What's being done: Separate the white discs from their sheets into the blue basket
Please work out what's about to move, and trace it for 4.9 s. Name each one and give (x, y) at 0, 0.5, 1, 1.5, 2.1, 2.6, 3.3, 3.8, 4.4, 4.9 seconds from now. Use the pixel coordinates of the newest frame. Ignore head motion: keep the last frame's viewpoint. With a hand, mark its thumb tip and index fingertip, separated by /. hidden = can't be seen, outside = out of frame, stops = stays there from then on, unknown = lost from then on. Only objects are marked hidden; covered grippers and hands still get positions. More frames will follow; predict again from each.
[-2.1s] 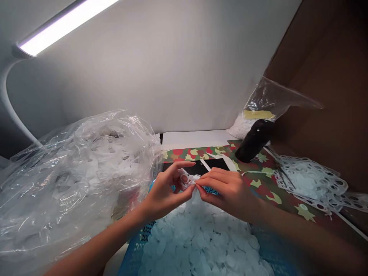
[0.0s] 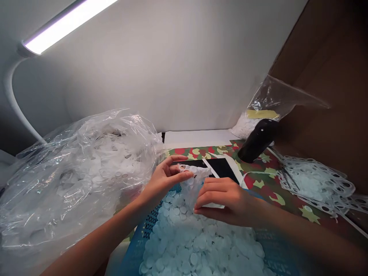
white perforated disc sheet: (193, 180) (192, 180) (193, 181) (193, 181) (192, 180) (190, 179) (192, 183) (194, 187) stops
left hand: (192, 174)/(188, 160) (196, 179)/(198, 163) (197, 181)/(196, 163) (192, 174)/(189, 159) (188, 169)/(182, 157) (187, 167)/(183, 158) (196, 179)/(192, 163) (197, 181)/(196, 166) (197, 187)/(199, 168) (198, 189)/(200, 169)
right hand: (201, 212)/(199, 211) (203, 191)/(197, 185) (203, 195)/(200, 194) (209, 193)/(203, 197) (211, 213)/(213, 221) (204, 207)/(200, 210) (203, 198)/(197, 198) (207, 213)/(204, 216) (218, 222)/(218, 225) (220, 226)/(226, 227)

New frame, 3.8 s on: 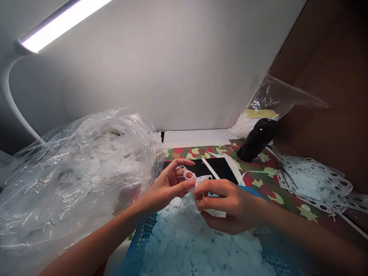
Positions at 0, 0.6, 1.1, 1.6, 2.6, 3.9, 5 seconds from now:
white perforated disc sheet: (193, 186) (194, 186) (193, 188) (194, 193) (197, 196) (199, 199) (198, 189)
left hand: (195, 181)/(194, 166) (196, 186)/(198, 168) (197, 188)/(199, 169) (200, 198)/(204, 179) (196, 195)/(199, 181) (196, 207)/(199, 187) (198, 193)/(196, 173)
right hand: (206, 212)/(203, 215) (216, 221)/(217, 224) (219, 225)/(225, 226) (225, 226)/(234, 224) (202, 211)/(203, 199) (212, 213)/(207, 210) (203, 190)/(206, 193)

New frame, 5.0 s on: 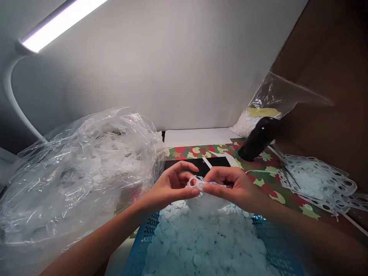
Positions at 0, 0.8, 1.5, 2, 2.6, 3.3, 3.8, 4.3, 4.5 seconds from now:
white perforated disc sheet: (199, 189) (193, 185) (195, 187) (199, 187) (193, 184) (192, 182) (191, 182) (187, 177) (187, 179)
left hand: (198, 192)/(197, 173) (194, 189)/(195, 180) (194, 182)/(191, 165) (193, 175)/(189, 163) (196, 177)/(192, 166) (195, 185)/(191, 177) (193, 179)/(187, 167) (186, 169)/(177, 165) (188, 173)/(180, 168)
right hand: (204, 189)/(207, 192) (205, 191)/(202, 191) (205, 189)/(202, 186) (207, 179)/(202, 171) (207, 184)/(203, 177) (208, 186)/(205, 187) (207, 195)/(201, 197) (204, 223)/(201, 220) (206, 200)/(203, 195)

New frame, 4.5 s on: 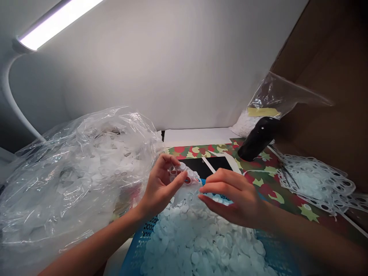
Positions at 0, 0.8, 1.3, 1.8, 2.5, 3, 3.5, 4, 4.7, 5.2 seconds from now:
white perforated disc sheet: (186, 179) (187, 182) (189, 182) (188, 180) (187, 172) (189, 180) (188, 175) (187, 175) (199, 184) (204, 175)
left hand: (187, 173)/(179, 167) (189, 172)/(179, 166) (187, 171)/(178, 165) (196, 187)/(184, 173) (189, 172)/(176, 162) (195, 186)/(186, 168) (190, 176)/(181, 162) (191, 178)/(183, 165) (194, 184)/(191, 171) (194, 180)/(189, 161)
right hand: (204, 200)/(202, 195) (205, 192)/(201, 193) (207, 184)/(204, 183) (205, 189)/(203, 190) (204, 226)/(204, 223) (206, 185)/(204, 177) (209, 181)/(205, 177) (206, 183)/(199, 176) (207, 182)/(202, 177) (212, 167)/(210, 158)

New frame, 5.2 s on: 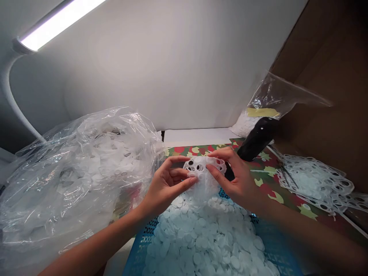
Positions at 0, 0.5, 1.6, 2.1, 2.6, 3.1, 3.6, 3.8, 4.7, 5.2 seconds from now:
white perforated disc sheet: (204, 175) (202, 189) (213, 200) (213, 195) (206, 186) (206, 183) (208, 184) (208, 189) (205, 191) (201, 189)
left hand: (194, 180)/(188, 161) (192, 177)/(188, 161) (193, 191)/(197, 180) (199, 190)/(194, 180) (190, 172)/(181, 165) (182, 165)/(175, 165) (188, 172)/(179, 170) (196, 181)/(190, 176) (204, 201)/(204, 218) (198, 199)/(199, 210)
right hand: (212, 167)/(210, 158) (205, 192)/(197, 175) (217, 182)/(217, 184) (209, 174)/(210, 179) (205, 164)/(207, 170) (205, 166)/(208, 171) (206, 175)/(210, 179) (207, 185)/(211, 185) (208, 198)/(209, 200) (207, 196)/(207, 197)

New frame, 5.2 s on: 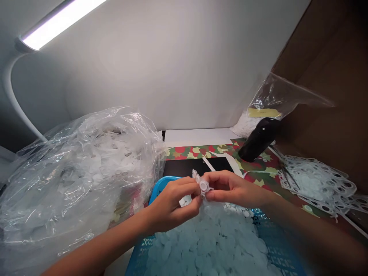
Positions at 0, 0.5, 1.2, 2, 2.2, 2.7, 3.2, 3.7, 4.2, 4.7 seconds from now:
white perforated disc sheet: (202, 189) (217, 198) (206, 196) (230, 200) (222, 189) (213, 185) (210, 188) (200, 185) (208, 190) (207, 193)
left hand: (200, 200)/(201, 211) (198, 211)/(184, 223) (210, 205)/(201, 217) (198, 207)/(178, 219) (205, 206)/(189, 222) (205, 200)/(181, 207) (203, 188)/(199, 175) (191, 174)/(183, 172) (205, 198)/(195, 210) (198, 203)/(198, 217)
right hand: (209, 197)/(208, 198) (229, 192)/(224, 193) (206, 208)/(214, 208) (231, 189)/(235, 184) (219, 168)/(226, 173) (212, 165)/(214, 173) (212, 167)/(211, 177) (207, 195)/(210, 194) (207, 202)/(209, 205) (222, 202)/(211, 207)

